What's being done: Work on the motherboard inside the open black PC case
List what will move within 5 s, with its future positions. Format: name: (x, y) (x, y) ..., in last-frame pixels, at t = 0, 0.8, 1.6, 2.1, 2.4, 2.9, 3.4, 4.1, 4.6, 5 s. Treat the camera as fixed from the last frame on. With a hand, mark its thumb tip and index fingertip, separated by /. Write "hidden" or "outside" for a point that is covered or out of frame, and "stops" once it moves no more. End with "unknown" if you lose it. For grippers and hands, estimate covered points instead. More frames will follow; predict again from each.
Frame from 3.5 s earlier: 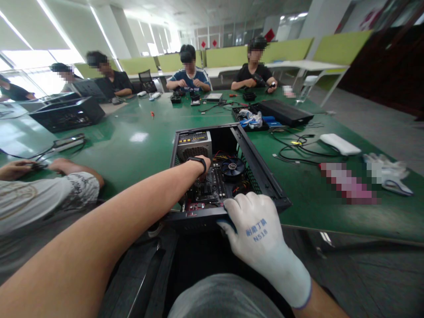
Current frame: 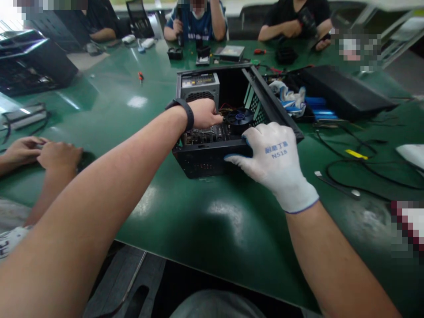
open black PC case: (229, 120) (229, 123) (238, 188) (243, 193) (244, 191) (246, 191) (246, 193) (245, 192) (246, 197) (233, 164)
left hand: (219, 122)/(211, 125) (220, 134)/(213, 129) (205, 179)/(205, 167) (203, 182)/(207, 170) (202, 179)/(204, 169) (204, 179)/(204, 168) (203, 181)/(206, 167) (203, 183)/(204, 168) (219, 176)/(213, 160) (210, 125)/(205, 124)
right hand: (228, 156)/(245, 143) (232, 164)/(247, 153) (244, 269)/(259, 262) (214, 285)/(221, 262) (216, 285)/(219, 258) (218, 288)/(217, 257) (217, 289)/(217, 260) (216, 286)/(215, 259) (213, 295)/(216, 262) (201, 215)/(216, 191)

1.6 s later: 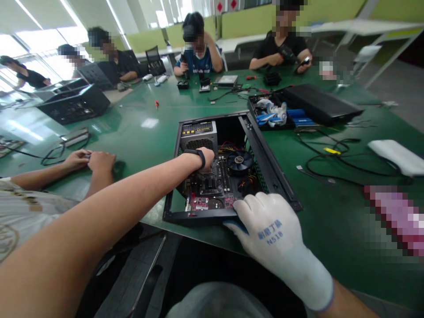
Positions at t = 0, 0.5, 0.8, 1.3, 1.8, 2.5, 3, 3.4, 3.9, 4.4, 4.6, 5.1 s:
open black PC case: (225, 168) (228, 169) (229, 168) (229, 167) (229, 167) (229, 168) (229, 170) (221, 153) (223, 120) (222, 135) (226, 149) (231, 174)
left hand: (207, 172)/(207, 165) (206, 176)/(209, 168) (205, 174)/(207, 167) (206, 174)/(207, 166) (206, 175)/(208, 166) (206, 177)/(207, 166) (217, 170)/(213, 159) (208, 132)/(205, 132) (200, 124)/(198, 123) (208, 126)/(203, 116) (211, 147)/(208, 139) (210, 177)/(211, 170)
right hand: (231, 219)/(241, 214) (210, 224)/(215, 212) (212, 223)/(214, 211) (212, 223)/(212, 208) (212, 223)/(212, 208) (211, 222)/(211, 209) (209, 224)/(212, 210) (202, 186)/(212, 172) (208, 134)/(216, 123) (211, 156)/(219, 147) (215, 180)/(222, 171) (217, 232)/(224, 227)

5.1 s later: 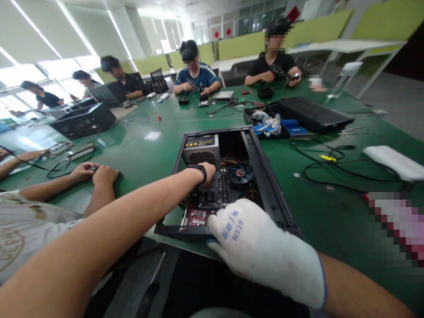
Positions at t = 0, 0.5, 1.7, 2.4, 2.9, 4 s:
right hand: (213, 240)/(220, 234) (210, 245)/(212, 227) (209, 242)/(209, 223) stops

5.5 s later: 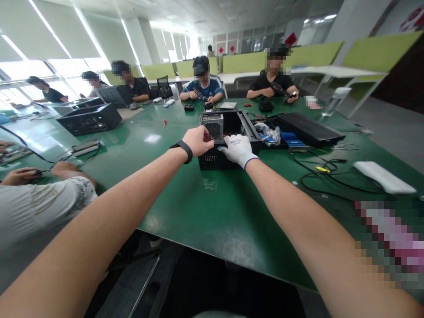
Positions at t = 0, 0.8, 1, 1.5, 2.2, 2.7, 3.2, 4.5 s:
open black PC case: (227, 140) (231, 176) (234, 186) stops
left hand: (212, 144)/(209, 138) (219, 176)/(218, 169) (217, 187)/(217, 180) (213, 191)/(215, 182) (211, 190)/(214, 182) (213, 191)/(216, 182) (212, 190)/(216, 181) (229, 181)/(221, 174)
right hand: (220, 149)/(227, 142) (223, 219)/(231, 211) (226, 238)/(230, 227) (229, 234)/(230, 226) (231, 234)/(228, 225) (230, 235)/(228, 225) (232, 236)/(227, 227) (221, 231)/(231, 221)

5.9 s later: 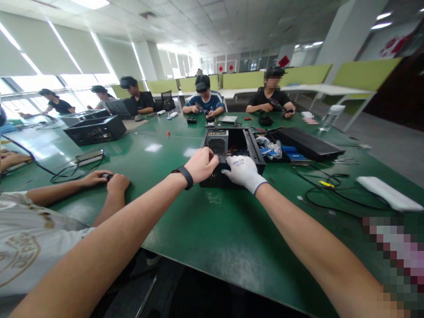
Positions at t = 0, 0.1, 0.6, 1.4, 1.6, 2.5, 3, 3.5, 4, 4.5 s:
open black PC case: (229, 157) (231, 162) (237, 193) (241, 204) stops
left hand: (217, 156)/(215, 160) (221, 157)/(218, 160) (224, 196)/(221, 191) (216, 207)/(218, 195) stops
right hand: (224, 170)/(229, 163) (224, 178)/(231, 170) (234, 236)/(238, 226) (236, 264)/(240, 255) (236, 266)/(240, 255) (238, 262)/(242, 256) (237, 262)/(237, 251) (236, 260)/(235, 249) (236, 261)/(241, 253) (237, 260)/(241, 253)

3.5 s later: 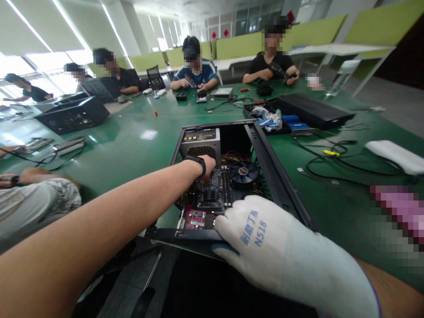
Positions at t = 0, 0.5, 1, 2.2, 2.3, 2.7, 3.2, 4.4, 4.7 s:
open black PC case: (227, 182) (229, 181) (229, 181) (223, 165) (220, 155) (220, 131) (221, 131) (234, 183) (234, 184)
left hand: (204, 187)/(208, 175) (204, 188)/(208, 176) (204, 186)/(208, 175) (215, 152)/(211, 151) (209, 140)/(206, 141) (202, 132)/(199, 130) (202, 127)/(197, 121) (209, 183)/(210, 176) (208, 184)/(210, 176)
right hand: (219, 244)/(220, 231) (220, 245)/(227, 235) (221, 244)/(227, 236) (221, 201)/(227, 192) (220, 181)/(227, 172) (217, 137)/(226, 132) (218, 143)/(226, 136) (230, 262)/(242, 241) (229, 260)/(240, 240)

